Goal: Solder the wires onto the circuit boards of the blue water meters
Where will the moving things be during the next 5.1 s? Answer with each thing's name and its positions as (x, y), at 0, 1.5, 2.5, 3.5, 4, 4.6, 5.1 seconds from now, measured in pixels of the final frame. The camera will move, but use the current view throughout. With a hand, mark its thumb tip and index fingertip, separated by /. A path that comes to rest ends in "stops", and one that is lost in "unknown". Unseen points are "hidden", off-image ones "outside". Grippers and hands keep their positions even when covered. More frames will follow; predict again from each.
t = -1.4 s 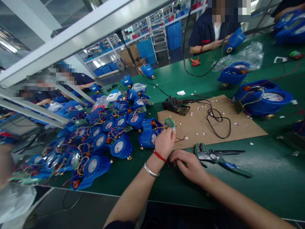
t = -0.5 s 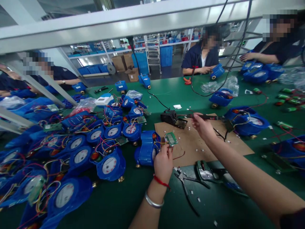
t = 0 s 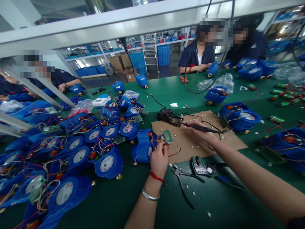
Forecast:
black soldering iron: (200, 128) (204, 116) (198, 129) hidden hidden (209, 150) (204, 154)
right hand: (189, 129)/(190, 125) (197, 117)/(197, 116) (191, 131)/(186, 126) unknown

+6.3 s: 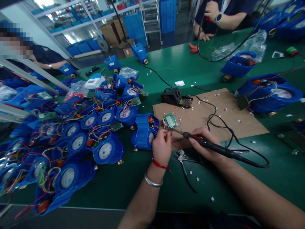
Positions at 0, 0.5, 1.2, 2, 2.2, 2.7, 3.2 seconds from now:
left hand: (169, 133)/(169, 133) (169, 133)/(167, 132) (167, 133)/(166, 129) stops
right hand: (191, 140)/(192, 137) (192, 140)/(192, 137) (192, 143)/(190, 139) (195, 144)/(192, 138) stops

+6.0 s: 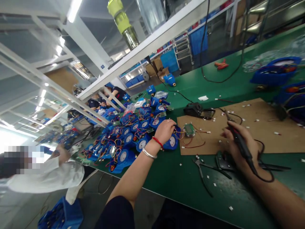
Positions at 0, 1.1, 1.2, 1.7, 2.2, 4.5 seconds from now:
black soldering iron: (240, 141) (227, 143) (211, 139) (192, 131) (194, 130) (196, 133)
left hand: (175, 127)/(178, 126) (178, 130)/(182, 133) (180, 131)/(182, 133) (183, 130)/(184, 130) (174, 123)/(178, 123) (186, 137)/(187, 136)
right hand: (226, 132)/(229, 123) (218, 137)/(215, 127) (209, 136)/(204, 126) (192, 132)/(187, 123) (195, 134)/(189, 123) (189, 135)/(190, 124)

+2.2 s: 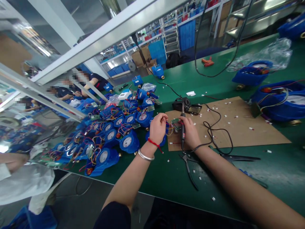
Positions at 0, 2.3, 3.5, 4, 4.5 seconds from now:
black soldering iron: (183, 126) (186, 129) (207, 124) (206, 128) (205, 129)
left hand: (163, 118)/(168, 118) (175, 133)/(176, 133) (173, 129)/(176, 128) stops
right hand: (184, 129)/(178, 118) (179, 131)/(180, 119) (194, 119)/(196, 112) (193, 126)/(192, 126) (190, 128)/(189, 128)

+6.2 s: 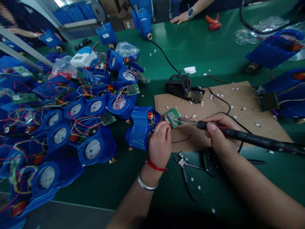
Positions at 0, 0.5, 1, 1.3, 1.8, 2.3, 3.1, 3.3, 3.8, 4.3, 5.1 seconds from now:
black soldering iron: (234, 134) (240, 136) (241, 138) (239, 137) (236, 133) (233, 131) (232, 129) (236, 129) (244, 123) (241, 104) (210, 80)
left hand: (169, 129)/(173, 128) (167, 133)/(170, 132) (171, 131)/(174, 132) (170, 131)/(173, 132) (171, 130)/(173, 131) (171, 130)/(173, 130) (171, 130)/(174, 130) (171, 130)/(174, 130) (170, 130)/(173, 131) (170, 134)/(172, 128) (154, 138)/(155, 128)
right hand: (207, 124)/(204, 123) (208, 122)/(205, 121) (209, 123)/(205, 122) (208, 123)/(205, 122) (208, 124)/(205, 127) (204, 124)/(202, 127) (204, 123)/(201, 126) (208, 122)/(204, 125) (225, 112)/(218, 113) (224, 95)/(221, 96) (191, 133)/(187, 125)

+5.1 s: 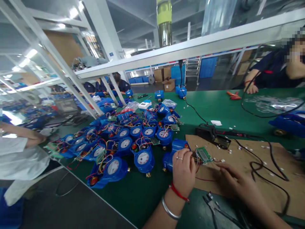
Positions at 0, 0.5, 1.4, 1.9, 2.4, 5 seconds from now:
left hand: (191, 161)/(193, 154) (185, 161)/(178, 149) (184, 160)/(178, 148) (183, 161)/(177, 150) (183, 162)/(177, 150) (185, 161)/(174, 149)
right hand: (222, 172)/(217, 165) (223, 170)/(217, 166) (213, 158)/(208, 152) (212, 159)/(209, 152) (211, 159)/(209, 151) (218, 158)/(213, 150)

